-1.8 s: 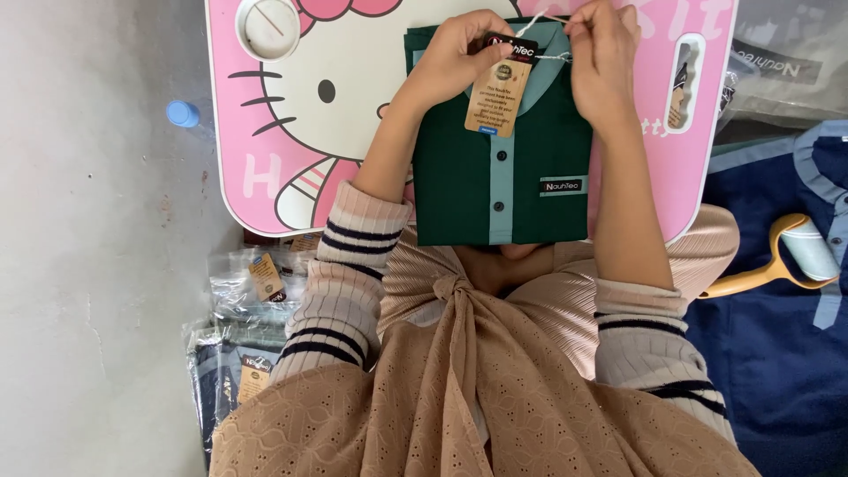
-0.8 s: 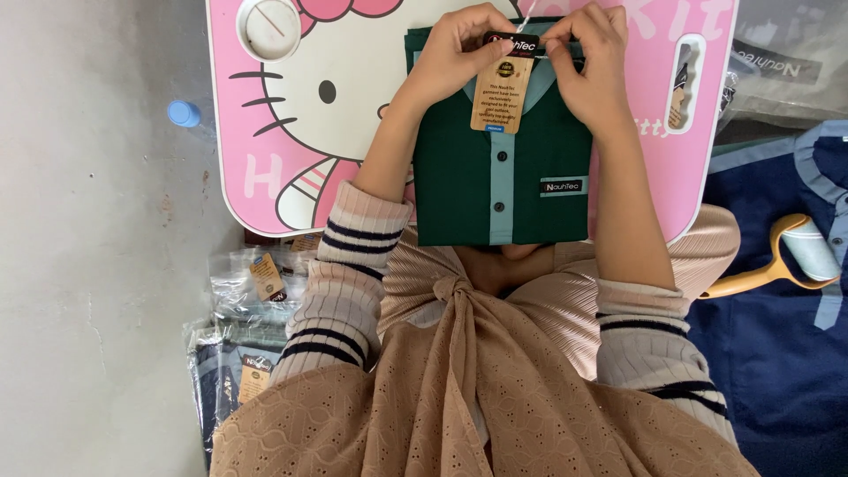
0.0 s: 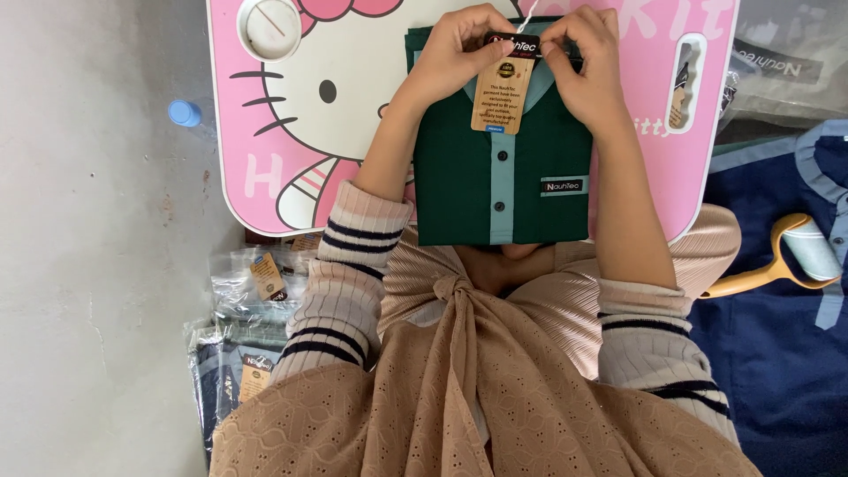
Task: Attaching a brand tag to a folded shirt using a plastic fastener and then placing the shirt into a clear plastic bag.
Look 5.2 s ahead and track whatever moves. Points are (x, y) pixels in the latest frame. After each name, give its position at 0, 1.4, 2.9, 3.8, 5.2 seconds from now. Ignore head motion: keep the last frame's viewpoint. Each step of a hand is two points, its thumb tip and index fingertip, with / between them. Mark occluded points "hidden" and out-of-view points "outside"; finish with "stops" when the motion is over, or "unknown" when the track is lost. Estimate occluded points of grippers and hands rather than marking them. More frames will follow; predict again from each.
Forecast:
white string fastener: (526, 24) (528, 24) (534, 35) (528, 32) (522, 43)
right hand: (548, 44)/(544, 47) (545, 44)/(541, 40) (542, 43)/(536, 40) (544, 43)/(536, 37) (542, 48)/(527, 39)

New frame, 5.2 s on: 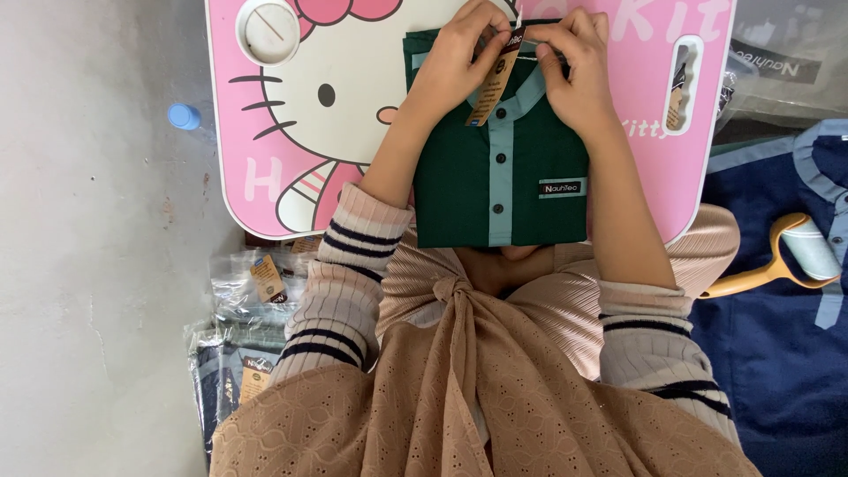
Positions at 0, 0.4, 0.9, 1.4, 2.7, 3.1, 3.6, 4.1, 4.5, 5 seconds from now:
brown cardboard brand tag: (494, 80) (494, 79) (483, 76) (482, 82) (478, 83) (475, 82) (485, 83) (493, 85) (509, 83) (511, 87)
wooden toothpick: (533, 40) (533, 40) (541, 39) (542, 42) (550, 37) (549, 45) (550, 45) (555, 43) (562, 40) (562, 40)
left hand: (505, 33)/(505, 32) (503, 33)/(501, 36) (497, 32)/(498, 32) (501, 38)/(504, 35) (500, 37)/(501, 30) (499, 33)/(498, 33) (499, 39)/(495, 34) (486, 34)/(498, 38) (479, 35)/(498, 41) (474, 28)/(489, 43)
right hand: (542, 47)/(526, 38) (548, 44)/(523, 36) (558, 34)/(539, 38) (522, 46)/(524, 24) (528, 47)/(521, 37) (525, 56)/(526, 49) (530, 52)/(533, 50) (532, 48)/(534, 50) (542, 45)/(540, 45) (547, 44)/(546, 43)

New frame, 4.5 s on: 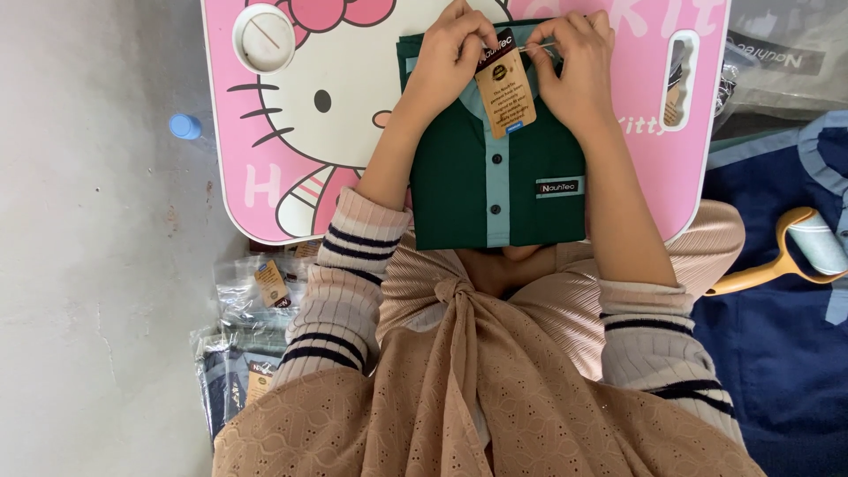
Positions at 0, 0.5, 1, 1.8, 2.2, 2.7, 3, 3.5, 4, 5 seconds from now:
brown cardboard brand tag: (504, 85) (505, 89) (504, 88) (540, 108) (602, 117) (548, 135) (526, 93) (522, 91) (519, 98) (522, 104)
white string fastener: (526, 48) (527, 48) (479, 43) (575, 80) (632, 118) (602, 91) (553, 60) (541, 44) (521, 36) (519, 43)
wooden toothpick: (543, 44) (547, 42) (547, 42) (614, 42) (446, 40) (267, 38) stops
left hand: (472, 38)/(491, 44) (467, 32)/(482, 46) (454, 15)/(468, 20) (527, 41)/(532, 36) (602, 78)/(605, 72) (558, 53)/(565, 41) (513, 17)/(517, 14) (506, 21)/(514, 10) (502, 26)/outside (496, 15)/(520, 10)
right hand: (535, 46)/(533, 46) (541, 45)/(539, 44) (542, 45)/(540, 44) (641, 63)/(623, 45) (483, 32)/(478, 27) (487, 11)/outside (559, 74)/(556, 45) (564, 40)/(559, 34) (554, 25)/(551, 8) (532, 31)/(550, 17)

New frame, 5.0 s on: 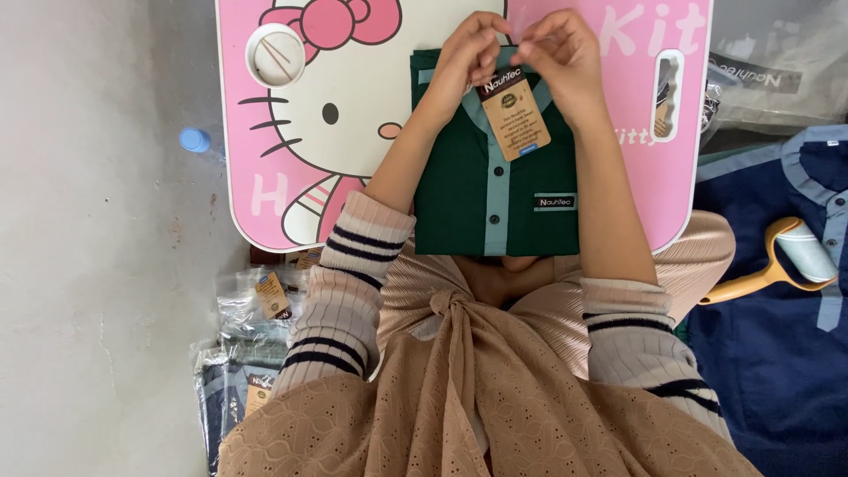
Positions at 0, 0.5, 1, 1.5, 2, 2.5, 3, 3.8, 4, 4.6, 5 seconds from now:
brown cardboard brand tag: (513, 114) (492, 112) (493, 111) (503, 112) (504, 110) (495, 112) (496, 112) (486, 118) (494, 116) (502, 115) (502, 116)
white string fastener: (509, 58) (486, 70) (518, 55) (528, 48) (519, 52) (520, 42) (525, 44) (508, 30) (515, 32) (528, 52) (523, 65)
left hand: (487, 33)/(509, 28) (477, 33)/(492, 18) (480, 60)/(489, 11) (508, 72)/(508, 46) (505, 58)/(506, 54) (510, 61)/(509, 57) (506, 53)/(506, 54) (495, 44)/(498, 41) (501, 51)/(503, 49) (509, 63)/(512, 48) (511, 66)/(512, 47)
right hand: (521, 48)/(537, 35) (499, 74)/(498, 65) (498, 61)/(500, 53) (512, 52)/(513, 45) (515, 68)/(512, 46) (523, 60)/(522, 46) (554, 34)/(556, 18) (523, 43)/(526, 31) (529, 38)/(533, 24) (542, 32)/(544, 24) (528, 40)/(536, 19)

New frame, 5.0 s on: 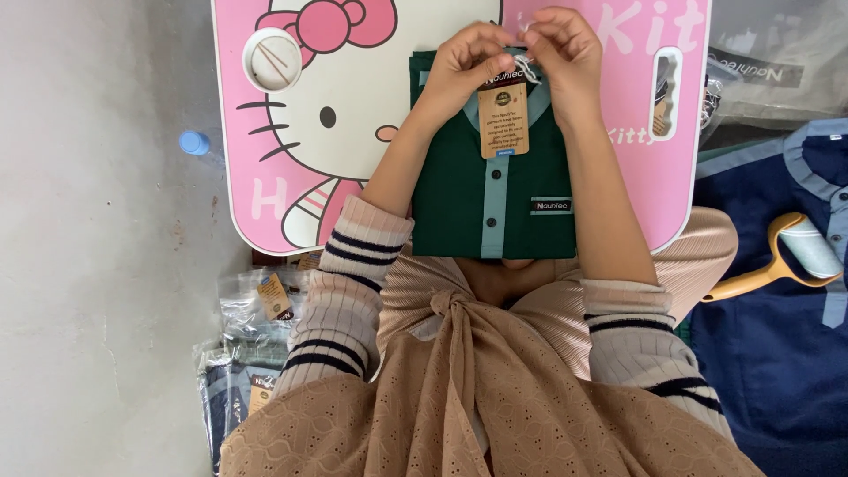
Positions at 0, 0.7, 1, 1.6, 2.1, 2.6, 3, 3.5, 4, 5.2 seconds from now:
left hand: (511, 63)/(512, 44) (512, 63)/(516, 55) (511, 61)/(510, 60) (503, 53)/(503, 51) (500, 51)/(500, 50) (499, 50)/(501, 45) (496, 49)/(500, 40) (494, 52)/(505, 47) (504, 60)/(505, 50) (497, 62)/(497, 53)
right hand: (528, 36)/(536, 15) (514, 54)/(527, 39) (517, 53)/(528, 34) (505, 66)/(509, 41) (513, 53)/(515, 44) (524, 49)/(530, 44) (529, 46)/(533, 43) (527, 45)/(532, 42) (529, 46)/(533, 43) (500, 74)/(502, 42)

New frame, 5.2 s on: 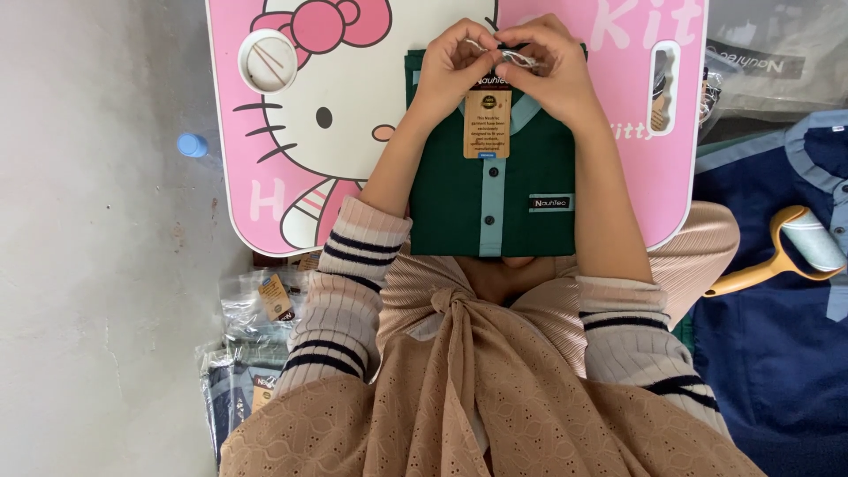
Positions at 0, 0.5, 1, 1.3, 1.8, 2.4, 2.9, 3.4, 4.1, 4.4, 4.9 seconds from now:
white string fastener: (511, 56) (505, 56) (504, 56) (504, 61) (505, 63) (497, 66) (501, 59) stops
right hand: (498, 71)/(499, 38) (507, 53)/(508, 52) (512, 48)/(512, 47) (511, 57)/(512, 57) (508, 64)/(507, 59) (508, 71)/(508, 70) (514, 58)/(516, 54) (511, 58)/(513, 53) (508, 63)/(511, 59) (510, 62)/(511, 58) (516, 56)/(516, 50)

